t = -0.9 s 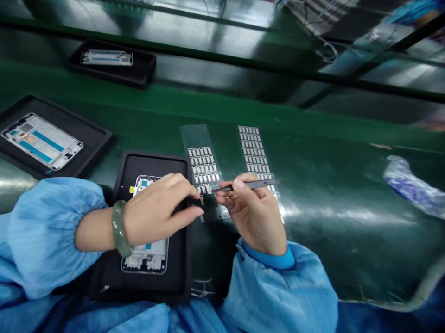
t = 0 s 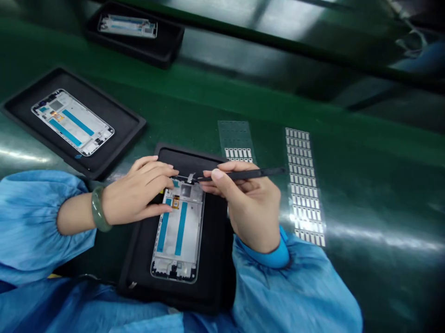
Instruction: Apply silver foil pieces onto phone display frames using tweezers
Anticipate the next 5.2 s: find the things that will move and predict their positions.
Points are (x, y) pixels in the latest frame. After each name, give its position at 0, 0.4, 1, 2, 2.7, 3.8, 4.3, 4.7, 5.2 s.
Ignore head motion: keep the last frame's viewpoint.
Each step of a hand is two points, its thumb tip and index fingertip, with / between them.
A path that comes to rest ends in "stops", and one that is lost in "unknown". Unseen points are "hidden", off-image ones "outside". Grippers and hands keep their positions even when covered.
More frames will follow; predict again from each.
black tweezers: (241, 175) (225, 184) (224, 184) (251, 182) (224, 176) (224, 177) (223, 178) (230, 179) (227, 181)
small silver foil piece: (191, 178) (181, 189) (180, 189) (183, 188) stops
right hand: (213, 169)/(218, 168) (196, 182)/(204, 182) (193, 182)/(201, 183) (207, 180)/(214, 169) (193, 184)/(196, 166) (192, 183)/(193, 171) (192, 182)/(193, 173) (195, 182)/(199, 171) (194, 184)/(194, 174)

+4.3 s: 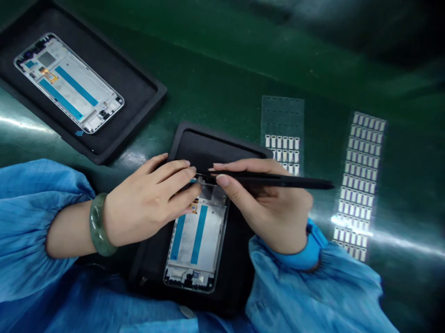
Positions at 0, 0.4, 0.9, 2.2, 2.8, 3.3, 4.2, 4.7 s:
black tweezers: (268, 179) (279, 182) (274, 185) (273, 201) (273, 207) (276, 199) (265, 203) (267, 203)
left hand: (191, 202)/(199, 187) (191, 202)/(199, 187) (193, 203)/(200, 187) (194, 213)/(200, 188) stops
right hand: (218, 178)/(222, 167) (223, 178)/(231, 165) (220, 181)/(224, 169) (220, 190)/(226, 181) (222, 192)/(228, 184) (223, 188)/(232, 178) (214, 192)/(220, 182) (215, 191)/(223, 179)

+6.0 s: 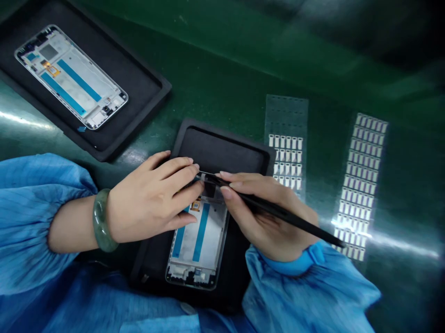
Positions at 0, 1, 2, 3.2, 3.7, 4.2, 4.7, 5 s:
black tweezers: (275, 210) (269, 216) (268, 215) (272, 211) (288, 197) (290, 196) (271, 196) (257, 199)
left hand: (195, 209)/(202, 185) (197, 212)/(202, 184) (196, 212)/(204, 184) (205, 166)/(196, 171) (204, 183)/(203, 169) (201, 194)/(200, 170) (202, 193)/(198, 170) (199, 192)/(192, 175)
right hand: (221, 192)/(230, 185) (219, 196)/(227, 184) (219, 196)/(225, 184) (221, 189)/(230, 185) (230, 185)/(244, 175) (230, 183)/(244, 175) (223, 187)/(234, 178) (214, 190)/(218, 187)

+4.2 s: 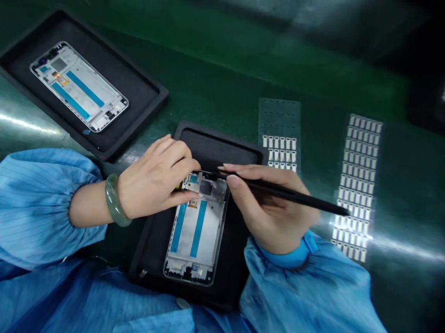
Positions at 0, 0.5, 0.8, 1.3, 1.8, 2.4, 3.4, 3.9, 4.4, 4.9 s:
black tweezers: (280, 191) (262, 192) (250, 196) (242, 191) outside hidden outside outside (342, 215) outside
black tray with phone display frame: (197, 216) (197, 216) (197, 216) (197, 216) (190, 211) (266, 94) outside stops
black tray with phone display frame: (431, 91) (431, 91) (431, 91) (431, 91) (431, 91) (431, 91) outside (243, 214) (203, 207) (196, 224)
partly used clear sheet of foil pieces: (280, 154) (280, 154) (280, 154) (280, 154) (280, 154) (280, 154) (280, 154) (280, 154) (263, 211) (293, 194)
left hand: (198, 192)/(197, 170) (199, 191)/(195, 170) (196, 191)/(189, 175) (199, 266)/(185, 235) (260, 273)/(229, 236) (314, 128)/(313, 107) (413, 48)/(439, 18) (169, 249)/(175, 244) (148, 252)/(156, 258) (148, 291)/(163, 292)
right hand: (225, 182)/(237, 173) (219, 186)/(228, 176) (210, 188)/(213, 185) (211, 185)/(211, 181) (362, 191)/(391, 187) unknown

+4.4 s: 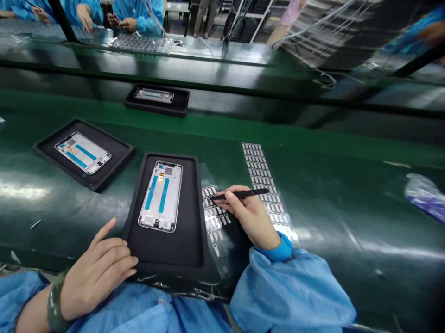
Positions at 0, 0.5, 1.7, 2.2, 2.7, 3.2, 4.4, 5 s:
black tweezers: (241, 194) (305, 198) (262, 214) (267, 215) (230, 197) (188, 174) (183, 178) (183, 183)
black tray with phone display frame: (166, 209) (162, 222) stops
partly used clear sheet of foil pieces: (215, 212) (223, 188) stops
small silver foil piece: hidden hidden (229, 219) (228, 216) (189, 200) (160, 183) (157, 188) (156, 187)
left hand: (129, 259)/(136, 258) (129, 284)/(142, 283) (221, 256)/(228, 235) (224, 222)/(224, 217) (169, 197)/(171, 185) (150, 213)/(154, 200) (152, 213)/(153, 198) (152, 211)/(159, 195)
right hand: (229, 191)/(228, 191) (280, 184)/(283, 183) (245, 206)/(247, 208) (253, 204)/(254, 201) (209, 191)/(212, 191) (173, 172)/(177, 174) (167, 179)/(171, 179) (164, 187)/(164, 183)

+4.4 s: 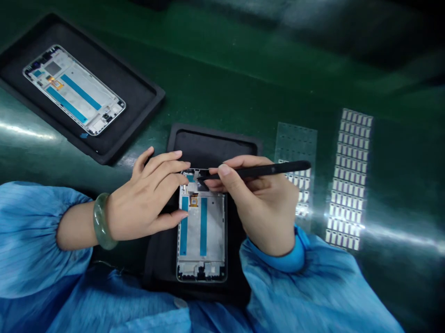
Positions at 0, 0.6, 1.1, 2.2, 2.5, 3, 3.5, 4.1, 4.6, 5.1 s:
black tweezers: (256, 171) (257, 181) (264, 165) (257, 168) (255, 169) (260, 179) (260, 180) (262, 179) (256, 186) (257, 180)
left hand: (186, 208)/(187, 185) (188, 206)/(197, 183) stops
right hand: (220, 166)/(225, 165) (211, 177)/(215, 172) (221, 165)/(231, 150) (216, 168)/(221, 159) (213, 169)/(217, 158) (214, 176)/(217, 161) (213, 175)/(216, 161) (214, 175)/(218, 160) (212, 175)/(208, 167) (211, 172)/(211, 163)

